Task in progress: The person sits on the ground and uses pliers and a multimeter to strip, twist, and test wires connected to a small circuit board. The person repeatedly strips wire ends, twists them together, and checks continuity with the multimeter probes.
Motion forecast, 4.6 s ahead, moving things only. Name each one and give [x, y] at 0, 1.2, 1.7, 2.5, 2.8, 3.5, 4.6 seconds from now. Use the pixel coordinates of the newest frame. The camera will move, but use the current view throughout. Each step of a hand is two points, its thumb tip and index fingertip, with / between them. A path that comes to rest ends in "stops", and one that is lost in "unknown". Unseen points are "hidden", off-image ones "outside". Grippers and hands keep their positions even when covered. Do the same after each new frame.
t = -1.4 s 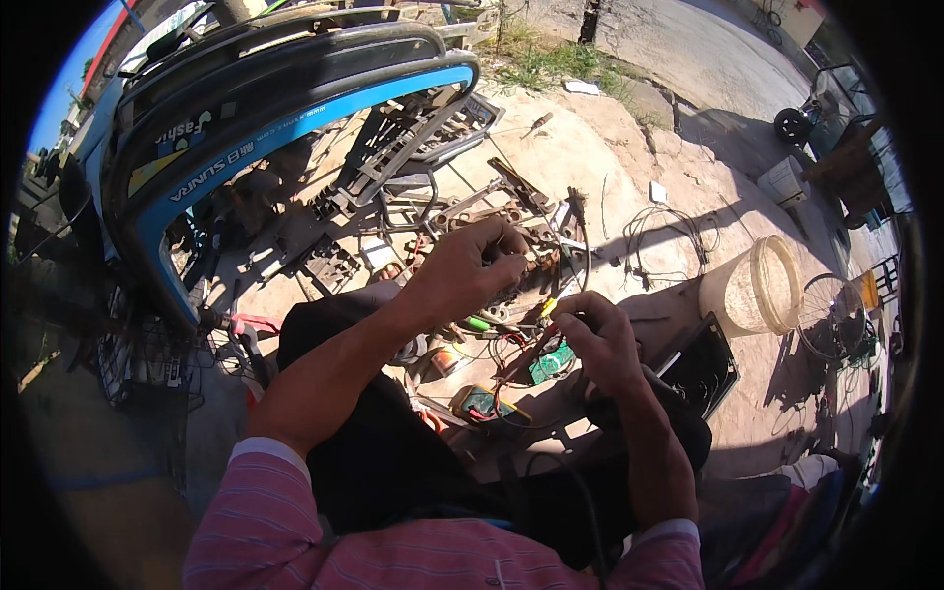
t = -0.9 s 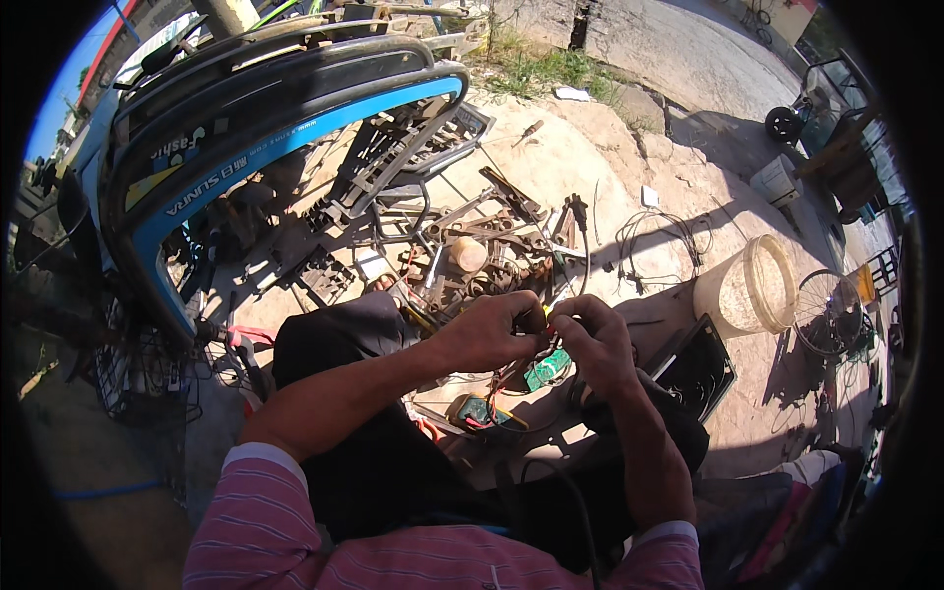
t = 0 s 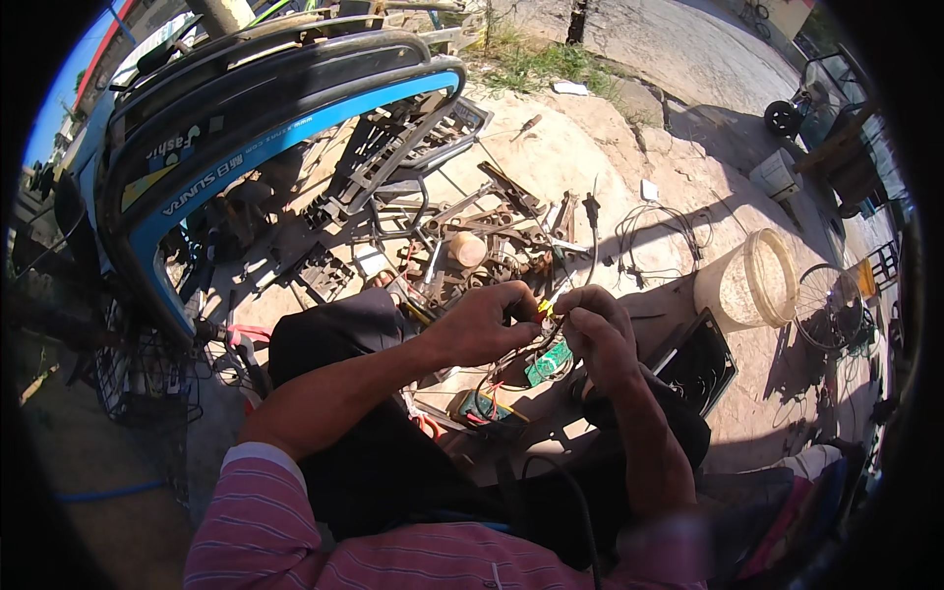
red and black multimeter probes: [531, 320] [533, 309] [532, 300] [541, 327] [543, 328] [525, 380] [524, 385]
black power cord with plug: [594, 260] [590, 258] [593, 256] [594, 255] [593, 255] [532, 292] [512, 297]
left hand: [534, 330]/[531, 319] [541, 327]/[528, 321] [541, 320]/[532, 314] [545, 343]/[544, 331] [544, 337]/[536, 322] [473, 200]/[494, 234] [461, 181]/[517, 244]
right hand: [571, 315]/[565, 304] [556, 325]/[560, 309] [560, 316]/[565, 303] [558, 318]/[565, 301] [558, 322]/[566, 308] [529, 381]/[536, 373] [522, 394]/[525, 383]

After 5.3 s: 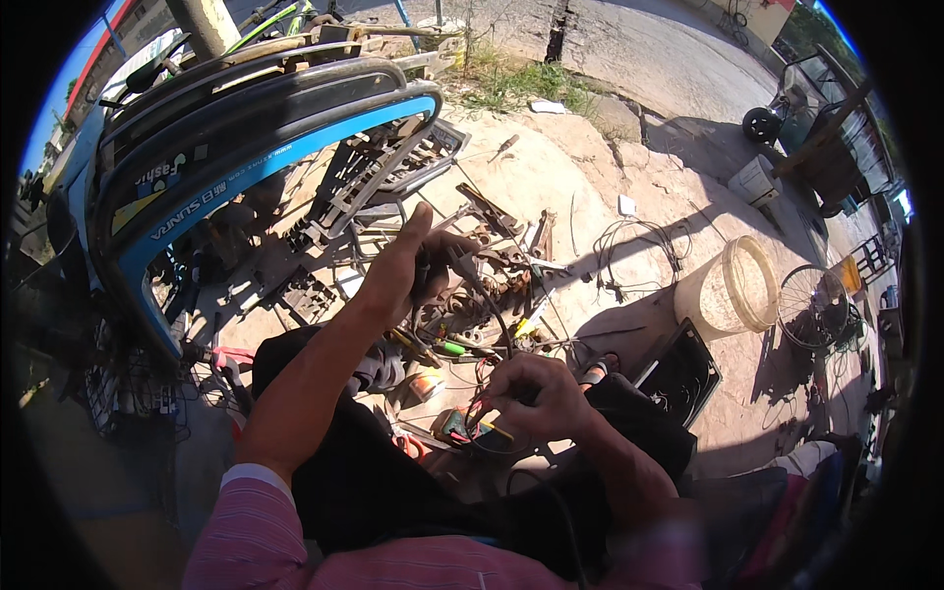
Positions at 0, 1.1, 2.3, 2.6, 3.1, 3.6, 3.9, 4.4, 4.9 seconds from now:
red and black multimeter probes: [490, 400] [479, 314] [474, 317] [468, 320] [457, 284] [340, 210] [375, 238] [384, 266] [402, 252]
black power cord with plug: [500, 319] [507, 308] [651, 249] [661, 254] [645, 231] stops
black cord with stripped wire ends: hidden hidden hidden hidden [526, 348] [536, 349] [517, 339] [492, 315] [495, 271]
left hand: [418, 203]/[471, 253] [513, 328]/[506, 336] [497, 330]/[476, 329] [490, 328]/[476, 324] [485, 297]/[466, 301] [378, 203]/[377, 213] [406, 242]/[405, 245] [416, 265]/[412, 256] [427, 262]/[423, 254]
right hand: [497, 402]/[499, 392] [502, 384]/[505, 374] [645, 252]/[642, 245] [656, 291]/[658, 281] [532, 364]/[533, 347] [542, 362]/[544, 347] [520, 339]/[520, 337] [483, 335]/[481, 317] [506, 266]/[502, 264]

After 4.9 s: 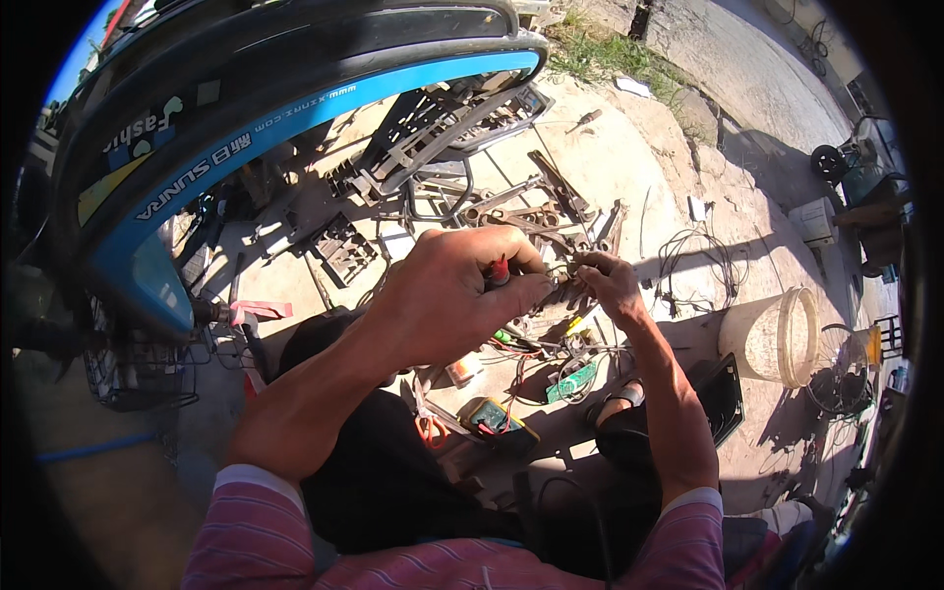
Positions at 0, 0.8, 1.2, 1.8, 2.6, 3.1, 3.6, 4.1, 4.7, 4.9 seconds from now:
red and black multimeter probes: [499, 268] [571, 305] [525, 224] [467, 208] [574, 411] [578, 421] [571, 425] [568, 429] [554, 384] [515, 349]
black cord with stripped wire ends: [569, 271] [605, 309] [591, 237] [559, 249] [622, 383] [625, 387] [622, 396] [627, 398] [625, 398] [646, 419]
left hand: [532, 291]/[526, 275] [593, 276]/[604, 296] [571, 192]/[581, 211] [520, 186]/[533, 208] [582, 419]/[569, 409] [574, 433]/[571, 419] [567, 434]/[563, 422] [559, 438]/[553, 427] [544, 390]/[541, 377] [521, 348]/[514, 338]
right hand: [583, 270]/[578, 264] [656, 333]/[640, 302] [638, 328]/[620, 319] [590, 363]/[589, 343] [670, 317]/[628, 307] [677, 315]/[624, 323] [664, 321]/[638, 347] [672, 322]/[646, 318] [684, 337]/[669, 321] [714, 339]/[691, 322]

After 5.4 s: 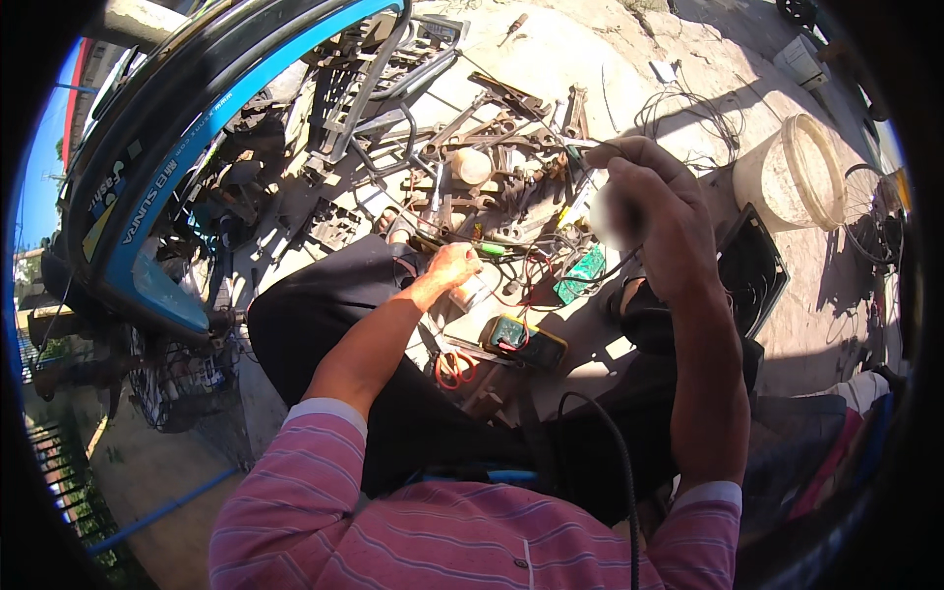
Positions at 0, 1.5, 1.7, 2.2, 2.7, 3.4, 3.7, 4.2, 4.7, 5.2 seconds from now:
yellow and black handled pliers: [426, 239] [432, 233] [446, 260] [453, 225] [472, 180] [558, 166] [519, 217] [508, 195] [496, 195] [507, 200]
black cord with stripped wire ends: [622, 265] [610, 250] [613, 252] [614, 250] [584, 246] [584, 258] [561, 264] [579, 248] [586, 253] [587, 262]
left hand: [478, 264]/[471, 264] [430, 258]/[432, 248] [438, 278]/[438, 275] [442, 237]/[433, 242] [458, 229]/[467, 252] [516, 234]/[516, 229] [557, 258]/[552, 234] [521, 260]/[523, 237] [527, 279]/[527, 251] [521, 281]/[529, 245]
right hand: [618, 160]/[592, 161] [603, 167]/[587, 175] [602, 166]/[589, 177] [593, 159]/[583, 170] [587, 156]/[575, 180] [561, 172]/[545, 192] [540, 192]/[533, 207] [576, 169]/[566, 185] [586, 174]/[579, 168] [579, 184]/[571, 176]

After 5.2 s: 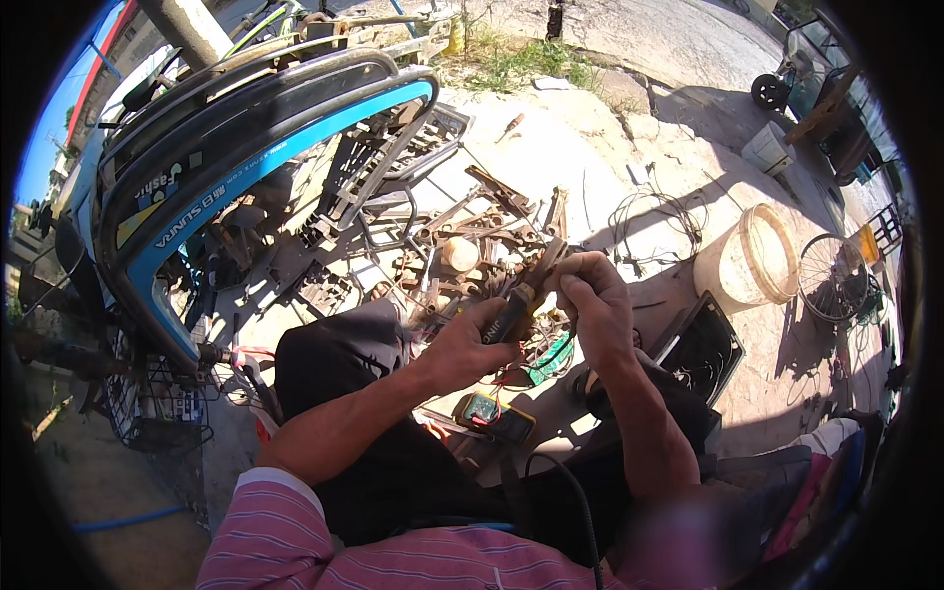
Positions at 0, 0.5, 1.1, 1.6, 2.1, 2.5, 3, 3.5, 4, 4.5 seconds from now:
yellow and black handled pliers: [534, 283] [529, 292] [472, 308] [438, 253] [462, 252] [441, 256] [474, 283] [514, 299] [503, 295] [493, 296]
black cord with stripped wire ends: [569, 336] [570, 337] [567, 346] [559, 351] [542, 344] [553, 347] [565, 347] [565, 348] [559, 351] [557, 354]
left hand: [515, 351]/[521, 324] [506, 340]/[507, 312] [514, 360]/[505, 354] [507, 309]/[506, 291] [520, 315]/[519, 288] [511, 320]/[509, 300] [513, 340]/[515, 321] [525, 359]/[529, 338] [510, 340]/[509, 316] [500, 342]/[498, 311]
right hand: [568, 277]/[562, 270] [561, 278]/[557, 282] [557, 284]/[556, 295] [549, 297]/[544, 301] [534, 318]/[530, 319] [552, 284]/[540, 284] [573, 273]/[560, 279] [575, 274]/[564, 277] [555, 288]/[546, 294] [554, 293]/[542, 296]

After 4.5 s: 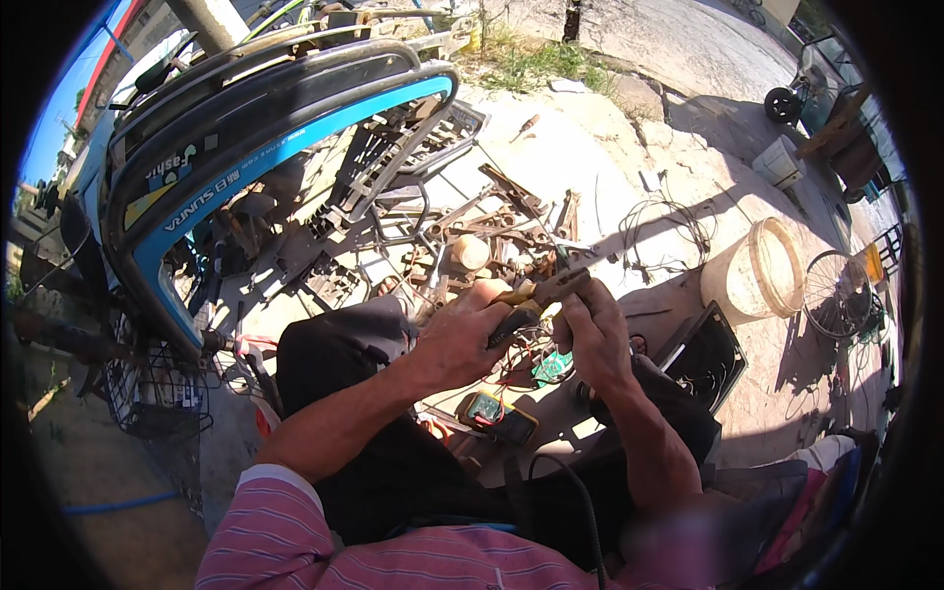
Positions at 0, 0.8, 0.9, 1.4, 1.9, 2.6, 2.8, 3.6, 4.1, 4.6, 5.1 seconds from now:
yellow and black handled pliers: [541, 295] [535, 300] [534, 300] [442, 278] [428, 312] [421, 305] stops
red and black multimeter probes: hidden hidden hidden [453, 345] [453, 345] [453, 345] [453, 345] [468, 355] [487, 269] [542, 283] [547, 275]
black cord with stripped wire ends: [569, 357] [575, 357] [576, 357] [585, 353] [590, 341] [583, 337] [583, 336] [574, 324] [591, 332] [572, 342] [578, 338]
left hand: [513, 342]/[512, 311] [513, 366]/[517, 354] [512, 366]/[517, 357] [452, 303]/[443, 302] [419, 330]/[413, 322] [443, 321]/[438, 308] [472, 343]/[467, 338] [471, 362]/[469, 360] [484, 286]/[482, 287] [520, 303]/[523, 303] [530, 305]/[529, 310]
right hand: [569, 295]/[557, 298] [574, 298]/[568, 305] [575, 298]/[570, 305] [608, 281]/[592, 277] [605, 291]/[593, 280] [600, 291]/[589, 283] [598, 294]/[587, 286] [594, 289]/[587, 282] [593, 278]/[587, 271] [574, 278]/[568, 279] [583, 273]/[580, 273]

